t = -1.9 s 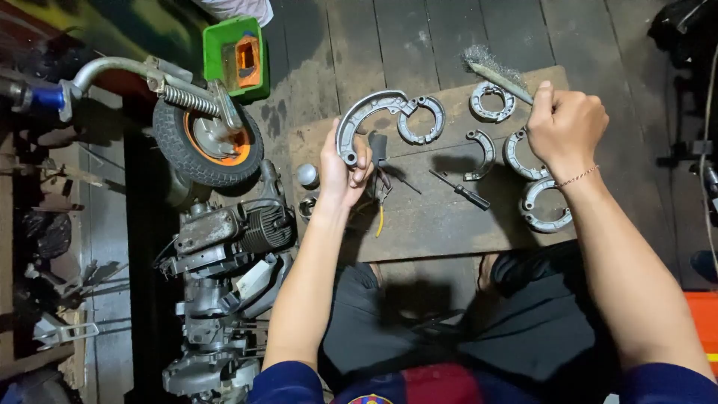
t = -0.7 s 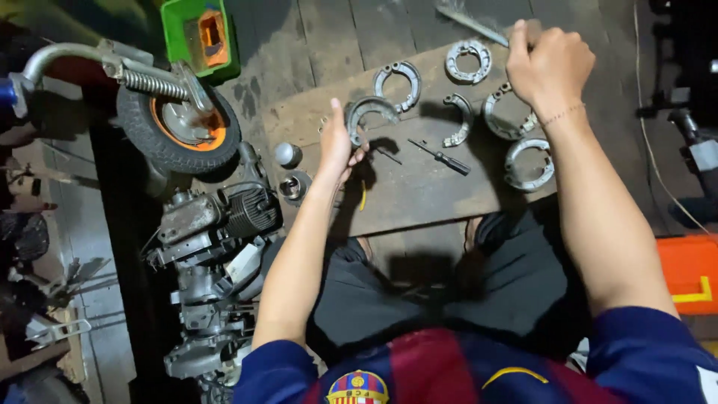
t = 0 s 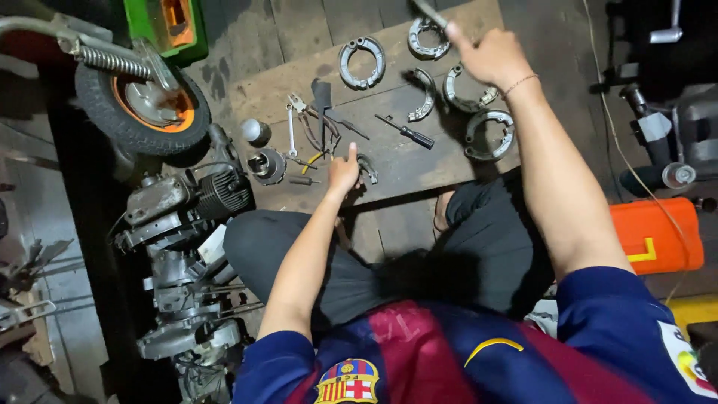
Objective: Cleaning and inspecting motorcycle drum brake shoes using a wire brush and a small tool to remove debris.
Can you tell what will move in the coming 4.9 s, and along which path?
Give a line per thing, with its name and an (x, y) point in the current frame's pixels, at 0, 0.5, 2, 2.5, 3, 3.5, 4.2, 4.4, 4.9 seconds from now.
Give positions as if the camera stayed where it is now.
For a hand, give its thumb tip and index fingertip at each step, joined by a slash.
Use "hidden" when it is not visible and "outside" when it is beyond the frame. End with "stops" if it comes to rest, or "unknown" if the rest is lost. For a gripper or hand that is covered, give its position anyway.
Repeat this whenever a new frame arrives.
curved metal brake shoe: (367, 167) (375, 176) (371, 162) (375, 169) (376, 163) (375, 182) (381, 185) (389, 179) (388, 169)
wire brush: (432, 15) hidden (425, 137) (423, 133) (423, 131) (416, 139) (418, 143) (422, 135) (418, 152)
left hand: (352, 145)/(358, 174) (371, 150)/(361, 164) (367, 162)/(345, 156) (379, 169)/(370, 161) (364, 160)/(351, 162) (393, 203)/(385, 208) (360, 192)/(359, 189) (372, 190)/(364, 194) (387, 191)/(386, 199)
right hand: (450, 30)/(480, 69) (429, 142)/(442, 137) (439, 150)/(459, 160) (436, 143)/(459, 157) (435, 147)/(456, 162) (425, 152)/(453, 166) (430, 156)/(455, 169) (434, 149)/(455, 166) (426, 178)/(436, 189)

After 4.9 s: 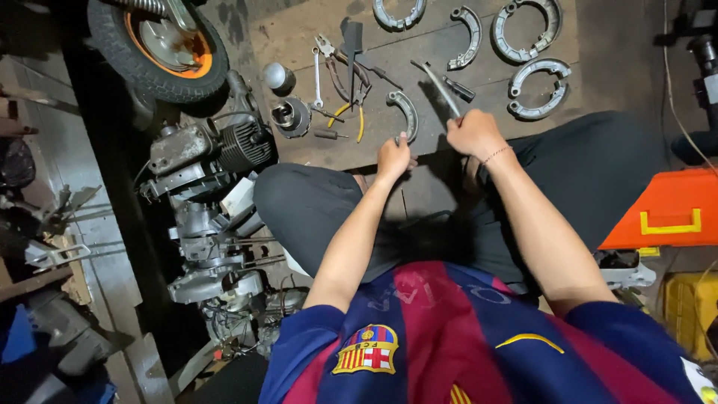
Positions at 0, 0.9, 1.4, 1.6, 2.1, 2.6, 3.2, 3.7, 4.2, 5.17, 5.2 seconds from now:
curved metal brake shoe: (409, 112) (403, 106) (407, 103) (407, 103) (403, 102) (402, 103) (404, 101) (400, 100) (399, 102) stops
wire brush: (444, 93) (439, 102) (423, 122) (421, 118) (416, 108) (419, 112) (414, 109) (411, 102) (406, 98) (411, 108) (410, 107)
left hand: (408, 136)/(405, 146) (400, 128)/(399, 141) (407, 130)/(402, 142) (410, 131)/(404, 145) (410, 129)/(405, 144) (407, 126)/(406, 141) (405, 126)/(404, 139) (403, 124)/(403, 138) (402, 123)/(401, 136) stops
right hand: (450, 123)/(460, 136) (445, 132)/(454, 125) (437, 149)/(434, 129) (438, 153)/(433, 125) (436, 146)/(427, 115) (435, 159)/(431, 123) (437, 156)/(429, 121) (432, 138)/(422, 107) (427, 131)/(416, 103) (436, 151)/(424, 117) (440, 154)/(426, 122)

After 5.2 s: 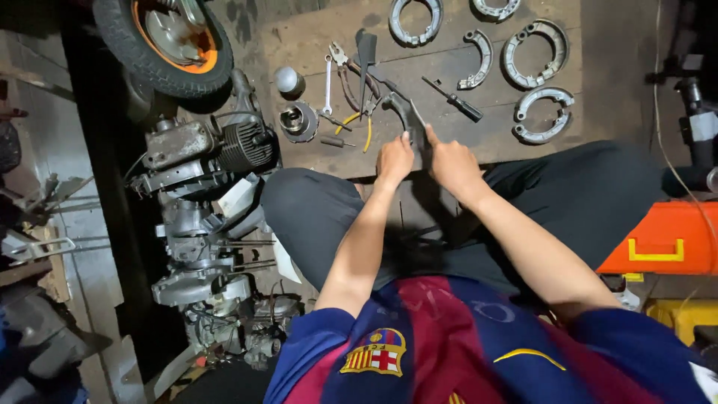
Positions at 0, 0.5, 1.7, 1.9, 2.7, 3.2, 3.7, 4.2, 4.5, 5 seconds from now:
wire brush: (420, 121) (417, 134) (415, 122) (416, 123) (413, 135) (414, 134) (415, 129) (414, 121) (412, 127) (413, 133)
right hand: (447, 169)/(434, 137) (443, 171)/(431, 142) (437, 166)/(428, 136) (429, 149)/(423, 120) (434, 168)/(426, 142) (434, 164)/(424, 134) (434, 160)/(425, 131) (430, 157)/(422, 125) (434, 173)/(425, 141) (434, 178)/(430, 143)

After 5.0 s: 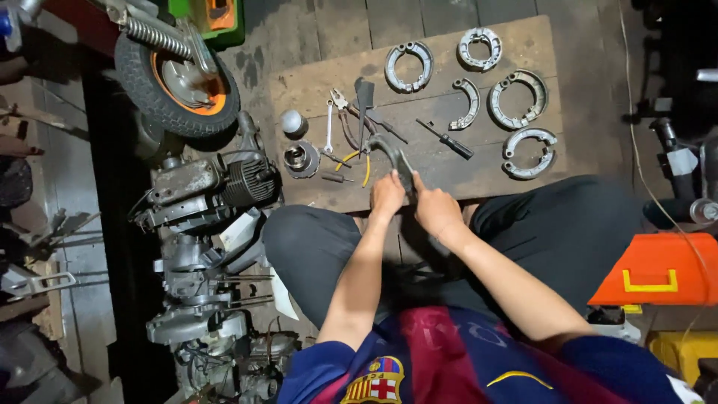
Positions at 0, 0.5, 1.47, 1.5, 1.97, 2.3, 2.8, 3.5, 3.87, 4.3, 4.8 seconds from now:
wire brush: (406, 168) (410, 157) (414, 171) (414, 172) (415, 177) (410, 160) (413, 178) (413, 153) stops
right hand: (428, 210)/(422, 177) (429, 202)/(423, 172) (427, 208)/(425, 175) (428, 208)/(426, 175) (428, 210)/(424, 171) (428, 213)/(422, 175) (432, 215)/(426, 180) (429, 190)/(425, 164) (422, 189)/(418, 159) (420, 192)/(417, 159) (426, 199)/(419, 169)

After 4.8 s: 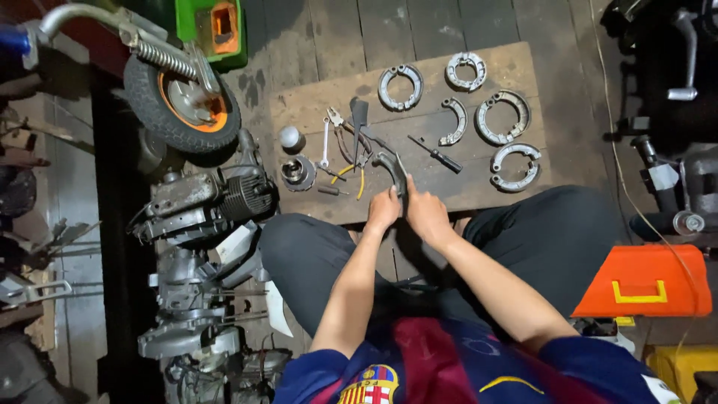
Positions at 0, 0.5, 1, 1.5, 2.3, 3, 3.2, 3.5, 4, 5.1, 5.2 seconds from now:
wire brush: (403, 172) (407, 182) (409, 189) (409, 190) (408, 172) (408, 182) (409, 183) (406, 175) (403, 171) stops
right hand: (421, 214)/(413, 185) (426, 223)/(417, 195) (422, 233)/(421, 198) (423, 229)/(422, 196) (421, 216)/(419, 188) (418, 217)/(419, 188) (421, 219)/(420, 189) (413, 206)/(411, 175) (411, 203)/(409, 172) (410, 193)/(408, 170) (416, 203)/(412, 175)

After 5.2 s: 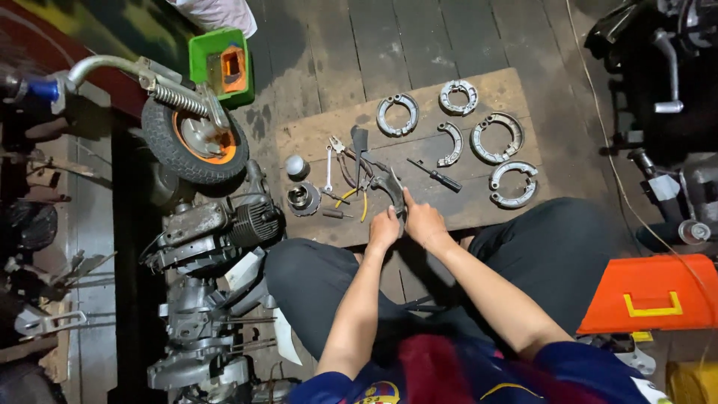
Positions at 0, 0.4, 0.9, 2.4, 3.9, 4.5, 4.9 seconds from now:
curved metal brake shoe: (389, 190) (387, 190) (388, 190) (409, 195) (408, 201) (405, 197) (401, 199)
wire brush: (399, 185) (393, 182) (397, 186) (422, 204) (422, 211) (423, 217) (418, 210)
left hand: (390, 208)/(392, 218) (390, 207)/(392, 218) (388, 207)/(392, 219) (403, 213)/(401, 221) (410, 222)/(406, 229) (406, 222)/(401, 228) (404, 219)/(400, 226)
right hand: (415, 220)/(410, 194) (399, 213)/(400, 186) (402, 221)/(404, 191) (426, 244)/(432, 211) (427, 243)/(432, 214) (434, 256)/(434, 235) (431, 243)/(429, 224)

